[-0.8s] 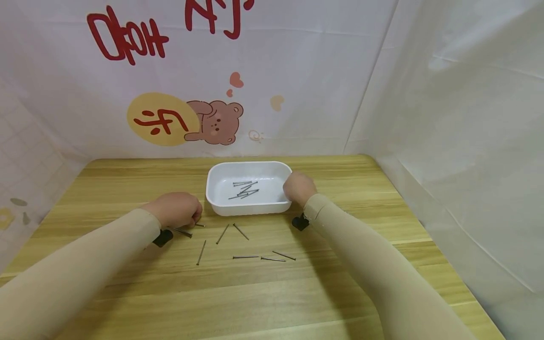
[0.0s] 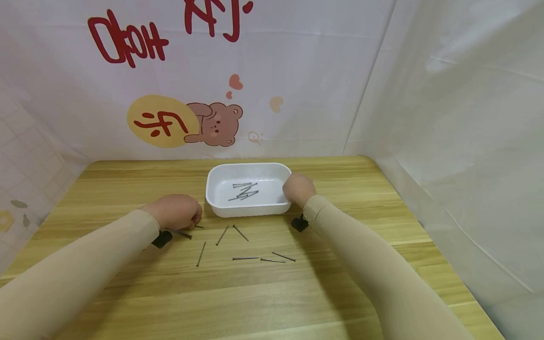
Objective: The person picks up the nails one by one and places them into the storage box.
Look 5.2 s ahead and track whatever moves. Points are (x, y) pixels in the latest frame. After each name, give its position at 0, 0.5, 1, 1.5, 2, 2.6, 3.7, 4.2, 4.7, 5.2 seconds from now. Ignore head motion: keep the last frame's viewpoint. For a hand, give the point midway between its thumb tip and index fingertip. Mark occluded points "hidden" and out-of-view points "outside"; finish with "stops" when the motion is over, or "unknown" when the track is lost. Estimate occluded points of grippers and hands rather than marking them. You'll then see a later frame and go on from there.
thin metal nail: (196, 226) (188, 207) (214, 174) (249, 172) (263, 177) (265, 187) (263, 192) stops
left hand: (191, 227) (184, 210) (209, 176) (244, 172) (257, 176) (259, 183) (257, 186) stops

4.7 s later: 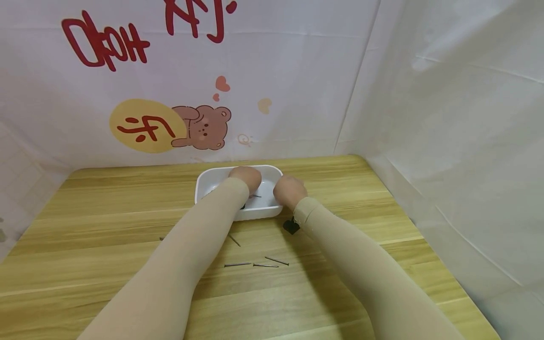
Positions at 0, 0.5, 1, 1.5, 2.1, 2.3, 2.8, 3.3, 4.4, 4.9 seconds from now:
thin metal nail: (171, 242) (171, 242) (171, 242) (171, 242) (171, 242) (171, 241) (171, 241) (171, 239) (171, 240) (170, 226)
left hand: (248, 188) (247, 189) (250, 177) (180, 225) (165, 246) (166, 245) (164, 242) (163, 241) (162, 241) (163, 229)

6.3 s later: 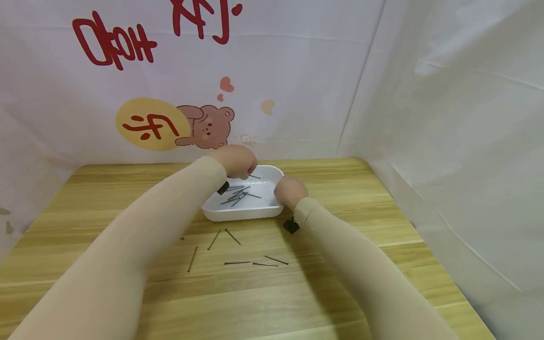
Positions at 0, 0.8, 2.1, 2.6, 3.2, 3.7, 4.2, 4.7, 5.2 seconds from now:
thin metal nail: (252, 176) (256, 190) (253, 197) stops
left hand: (245, 176) (251, 188) (251, 188) (249, 190) (233, 182) (187, 221) (167, 244) stops

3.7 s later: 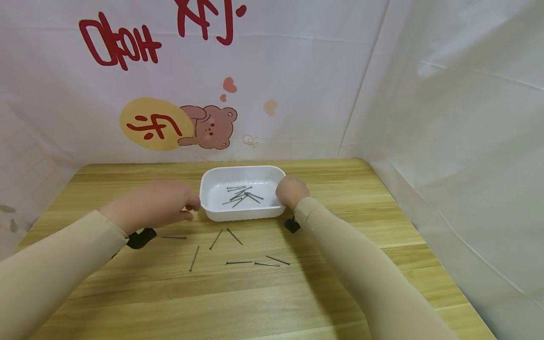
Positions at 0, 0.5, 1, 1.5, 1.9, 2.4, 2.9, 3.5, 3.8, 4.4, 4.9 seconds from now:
thin metal nail: (174, 237) (174, 237) (175, 237) (175, 238) (176, 238) (176, 238) (176, 237) (176, 235) (178, 226) (189, 202) (216, 182)
left hand: (191, 220) (171, 243) (169, 243) (170, 243) (171, 241) (171, 240) (170, 239) (168, 237) (170, 231) (178, 206) (208, 184)

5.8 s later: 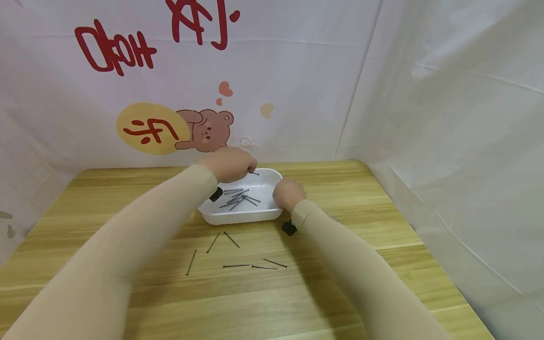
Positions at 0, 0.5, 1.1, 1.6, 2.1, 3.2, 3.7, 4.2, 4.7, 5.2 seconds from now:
thin metal nail: (252, 173) (258, 182) (253, 191) (253, 194) stops
left hand: (248, 173) (254, 181) (250, 188) (249, 192) (251, 192) (251, 191) (252, 191) (250, 191) (249, 190) (243, 186)

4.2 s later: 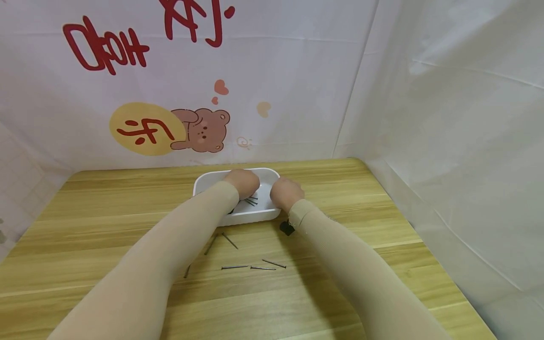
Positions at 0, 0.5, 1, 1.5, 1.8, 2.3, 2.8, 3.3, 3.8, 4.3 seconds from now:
thin metal nail: (188, 269) (188, 269) (188, 269) (188, 269) (188, 269) (188, 269) (186, 263) (185, 260) stops
left hand: (248, 191) (246, 190) (240, 186) (204, 203) (185, 239) (182, 265) (182, 265) (179, 265) (176, 269) (178, 261)

